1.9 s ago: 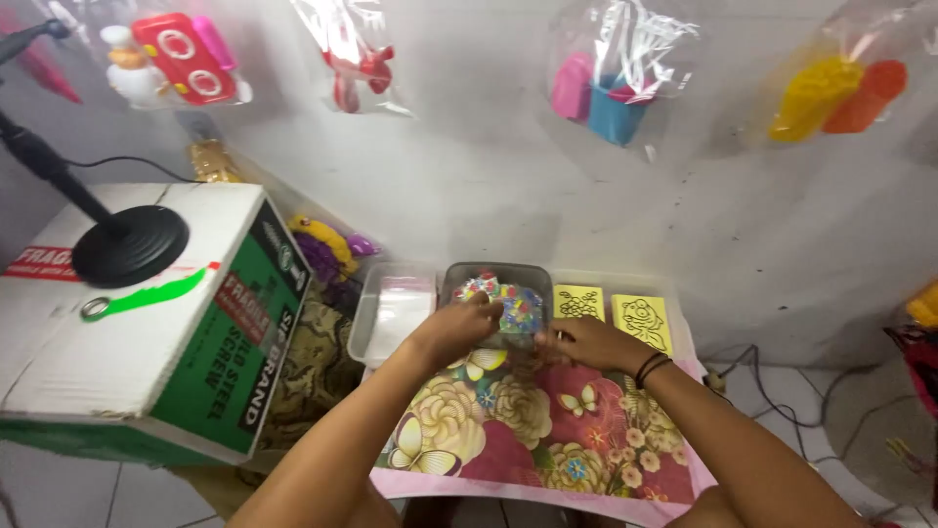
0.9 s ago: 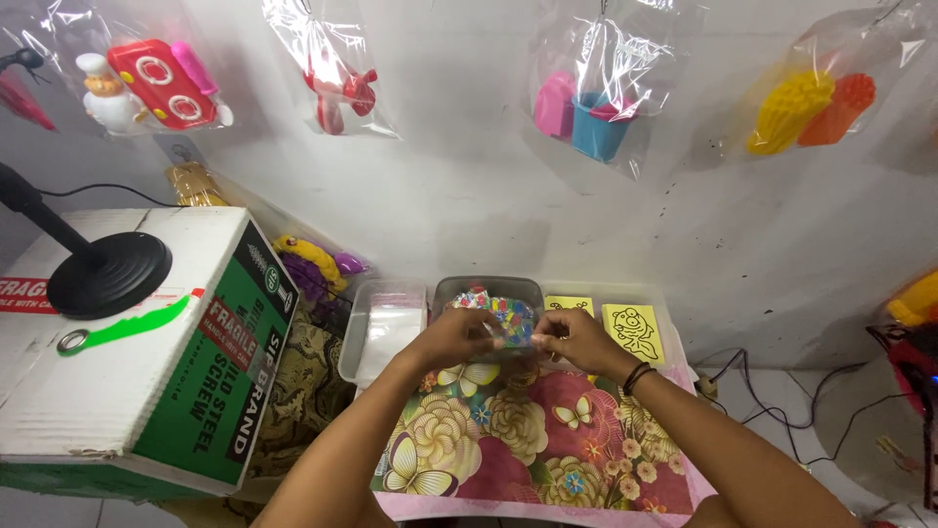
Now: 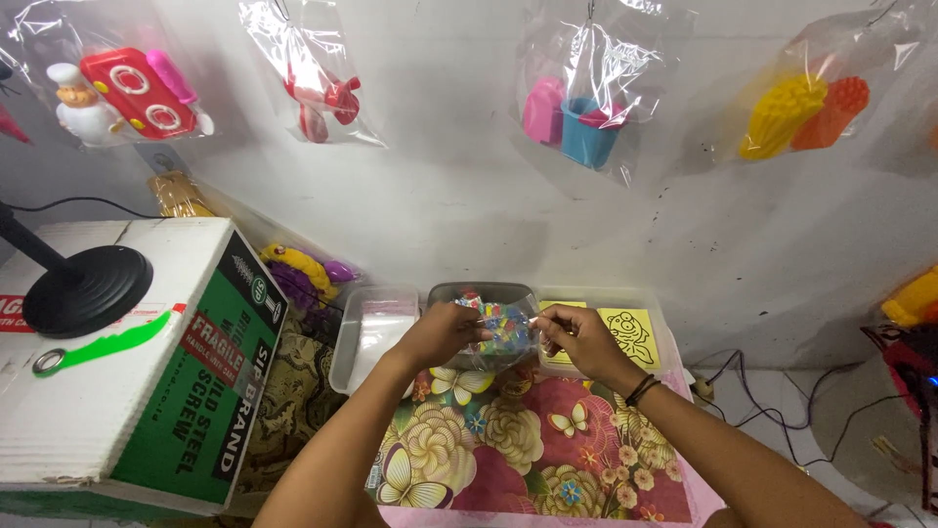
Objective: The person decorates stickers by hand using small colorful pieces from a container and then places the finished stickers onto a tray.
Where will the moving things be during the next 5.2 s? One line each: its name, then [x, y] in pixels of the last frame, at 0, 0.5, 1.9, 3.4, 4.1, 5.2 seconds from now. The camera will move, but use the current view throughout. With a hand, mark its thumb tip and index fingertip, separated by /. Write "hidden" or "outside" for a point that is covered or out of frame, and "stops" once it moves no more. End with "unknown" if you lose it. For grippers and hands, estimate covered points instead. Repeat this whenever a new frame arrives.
yellow card with flower drawing: [560, 309] [560, 309] [560, 309] [552, 304] [564, 304] [543, 322]
small clear plastic bag: [504, 337] [503, 338] [501, 348] [491, 338] [493, 332] [481, 336]
right hand: [541, 322]/[537, 330] [532, 335]/[534, 332] [582, 355]/[600, 358] [570, 304]/[577, 273] [586, 308]/[588, 291] [577, 313]/[573, 307]

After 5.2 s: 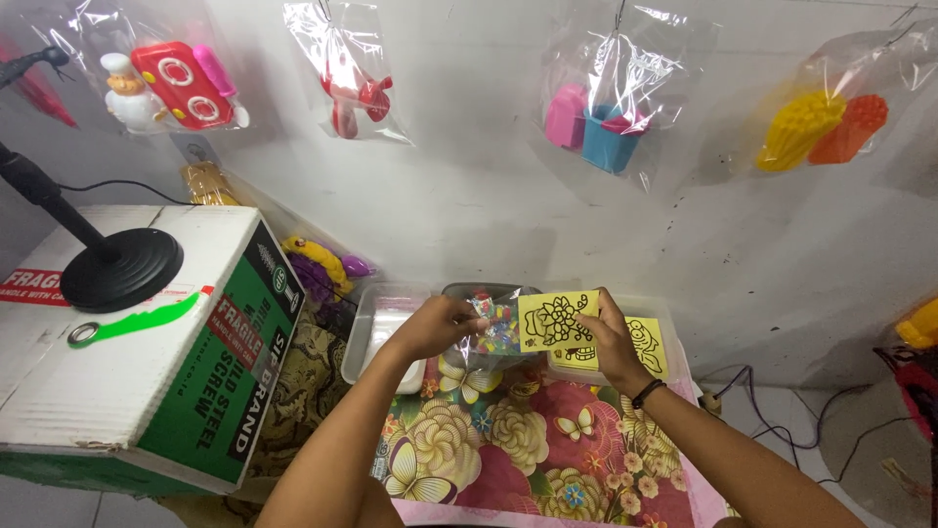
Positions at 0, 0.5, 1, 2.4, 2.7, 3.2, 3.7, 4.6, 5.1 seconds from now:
yellow card with flower drawing: [557, 320] [537, 342] [531, 345] [512, 343] [509, 346] [482, 343] [478, 333] [483, 339] [486, 317]
small clear plastic bag: [492, 333] [495, 347] [500, 352] [536, 334] [533, 336] [516, 338] [518, 333] [520, 335] [524, 326]
left hand: [485, 329]/[477, 337] [496, 345]/[492, 352] [503, 346]/[489, 351] [495, 354]/[499, 344] [494, 353]/[500, 343] [463, 340]/[475, 329] [461, 334]/[474, 319] [462, 338]/[478, 327] [471, 320]/[479, 301]
right hand: [588, 315]/[585, 309] [564, 330]/[558, 317] [535, 345]/[537, 322] [546, 329]/[544, 320] [545, 335]/[539, 326] [533, 350]/[527, 345] [546, 406]/[530, 384] [534, 401]/[525, 383] [537, 377]/[539, 376]

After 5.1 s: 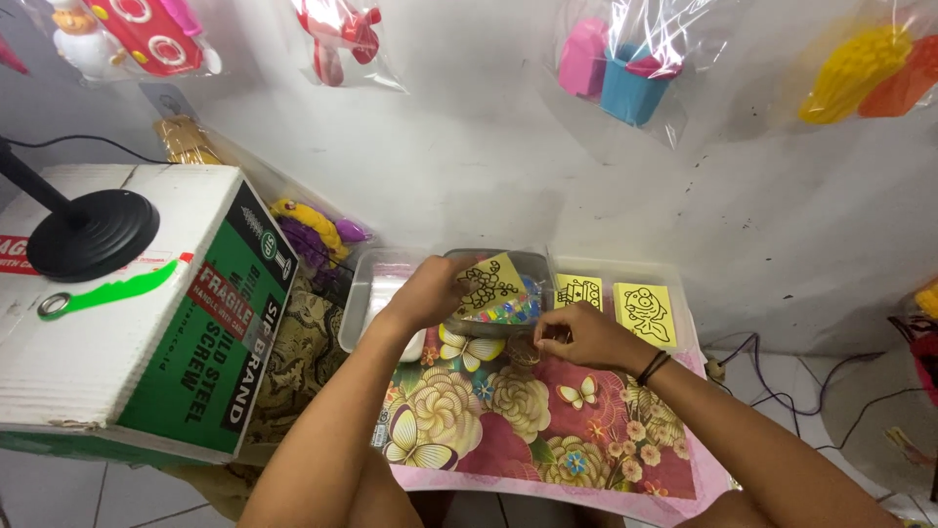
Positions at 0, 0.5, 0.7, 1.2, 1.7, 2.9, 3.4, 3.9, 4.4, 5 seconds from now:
yellow card with flower drawing: [488, 285] [486, 297] [486, 299] [483, 303] [483, 306] [482, 313] [484, 326] [485, 328] [483, 328] [502, 340]
small clear plastic bag: [529, 295] [521, 298] [522, 299] [519, 301] [522, 299] [521, 285] [528, 297] [532, 296] [527, 296] [552, 309]
left hand: [473, 288]/[482, 268] [468, 301]/[479, 280] [465, 304]/[478, 282] [464, 305]/[479, 285] [465, 307]/[478, 289] [468, 320]/[471, 305] [468, 332]/[475, 321] [468, 330]/[477, 321] [469, 330]/[474, 320] [489, 336]/[495, 315]
right hand: [541, 347]/[543, 346] [527, 406]/[528, 405] [518, 409]/[519, 408] [515, 407]/[517, 408] [516, 405]/[524, 406] [577, 297]/[578, 291] [565, 309]/[568, 304] [562, 302]/[559, 295] [557, 306]/[549, 303] [546, 337]/[550, 326]

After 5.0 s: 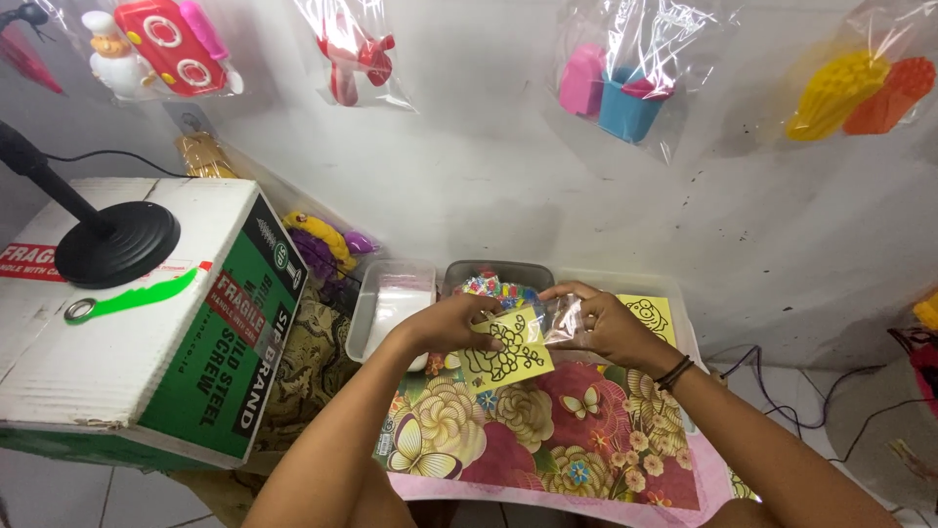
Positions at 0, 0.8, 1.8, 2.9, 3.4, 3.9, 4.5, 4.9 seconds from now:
yellow card with flower drawing: [507, 349] [517, 354] [525, 321] [522, 318] [491, 279] [494, 284] [503, 286] [505, 288]
small clear plastic bag: [555, 318] [569, 330] [574, 321] [569, 320] [527, 271] [539, 275] [548, 276] [553, 277]
left hand: [495, 344]/[501, 324] [518, 330]/[511, 331] [508, 337]/[508, 348] [512, 338]/[509, 352] [482, 300]/[480, 313] [485, 308]/[471, 322] [489, 309]/[477, 321] [490, 311]/[479, 327]
right hand: [551, 345]/[554, 335] [545, 354]/[540, 353] [553, 333]/[557, 332] [542, 340]/[546, 326] [581, 290]/[571, 289] [558, 351]/[526, 312] [554, 343]/[529, 322] [552, 334]/[548, 331]

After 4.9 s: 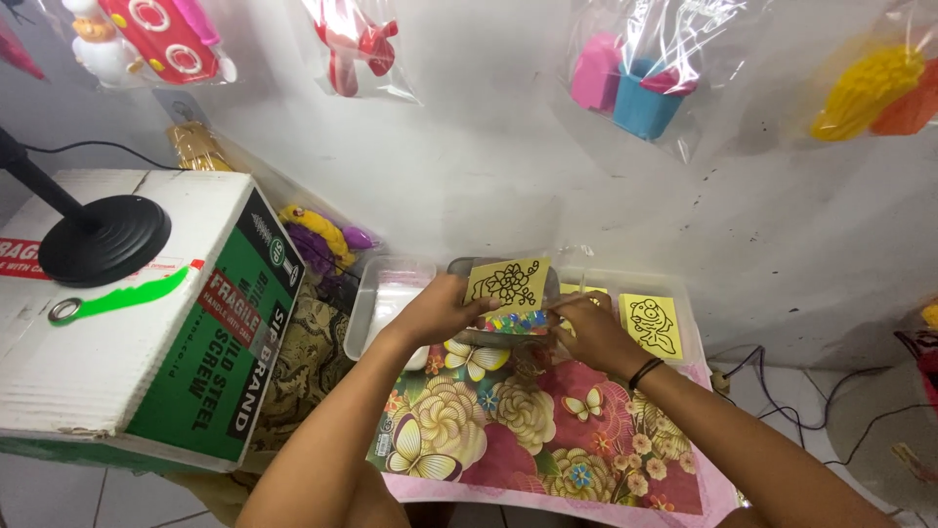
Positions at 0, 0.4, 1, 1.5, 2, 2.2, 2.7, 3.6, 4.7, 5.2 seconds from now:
yellow card with flower drawing: [509, 285] [501, 282] [503, 279] [515, 296] [529, 309] [537, 320] [552, 337] [545, 351] [539, 359] [542, 359]
small clear plastic bag: [558, 274] [552, 272] [560, 270] [580, 290] [592, 298] [593, 312] [596, 325] [585, 327] [581, 337] [583, 337]
strip of small colorful pieces: hidden hidden [586, 280] [577, 289] [567, 297] [571, 302] [556, 315] [540, 322] [535, 335] [537, 337]
left hand: [493, 308]/[481, 325] [491, 305]/[482, 321] [491, 301]/[485, 317] [501, 316]/[496, 331] [516, 331]/[512, 344] [518, 338]/[512, 349] [533, 341]/[524, 339] [517, 331]/[516, 325] [518, 347]/[515, 338] [522, 347]/[517, 336]
right hand: [555, 331]/[551, 328] [588, 296]/[581, 289] [606, 282]/[589, 271] [588, 295]/[596, 264] [576, 300]/[603, 262] [570, 310]/[578, 301] [561, 316]/[575, 316] [555, 331]/[566, 330] [554, 333]/[549, 330] [556, 336]/[552, 328]

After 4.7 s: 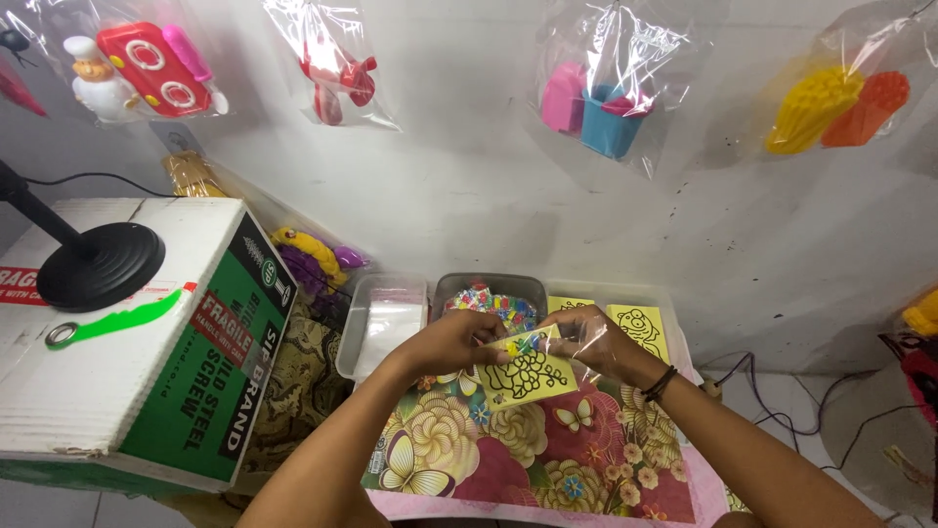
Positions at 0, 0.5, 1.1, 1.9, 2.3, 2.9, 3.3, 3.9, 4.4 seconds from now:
yellow card with flower drawing: [525, 370] [528, 369] [517, 318] [512, 325] [514, 323] [518, 330] [519, 334] [522, 335] [528, 338]
small clear plastic bag: [564, 346] [566, 347] [524, 280] [513, 292] [514, 291] [519, 297] [521, 302] stops
strip of small colorful pieces: [520, 346] [522, 348] [498, 311] [499, 331] [501, 329] [504, 335] [505, 338] [507, 340] [516, 347]
left hand: [504, 359]/[502, 350] [508, 358]/[504, 348] [504, 330]/[501, 318] [518, 347]/[513, 332] [519, 345]/[516, 330] [523, 352]/[518, 335] [524, 354]/[518, 338] [523, 356]/[521, 341] [516, 344]/[515, 320]
right hand: [538, 343]/[534, 341] [540, 346]/[537, 338] [593, 281]/[556, 298] [546, 332]/[543, 344] [550, 337]/[545, 338] [548, 331]/[546, 336] [543, 332]/[548, 343] [548, 326]/[547, 332] [554, 321]/[555, 330]

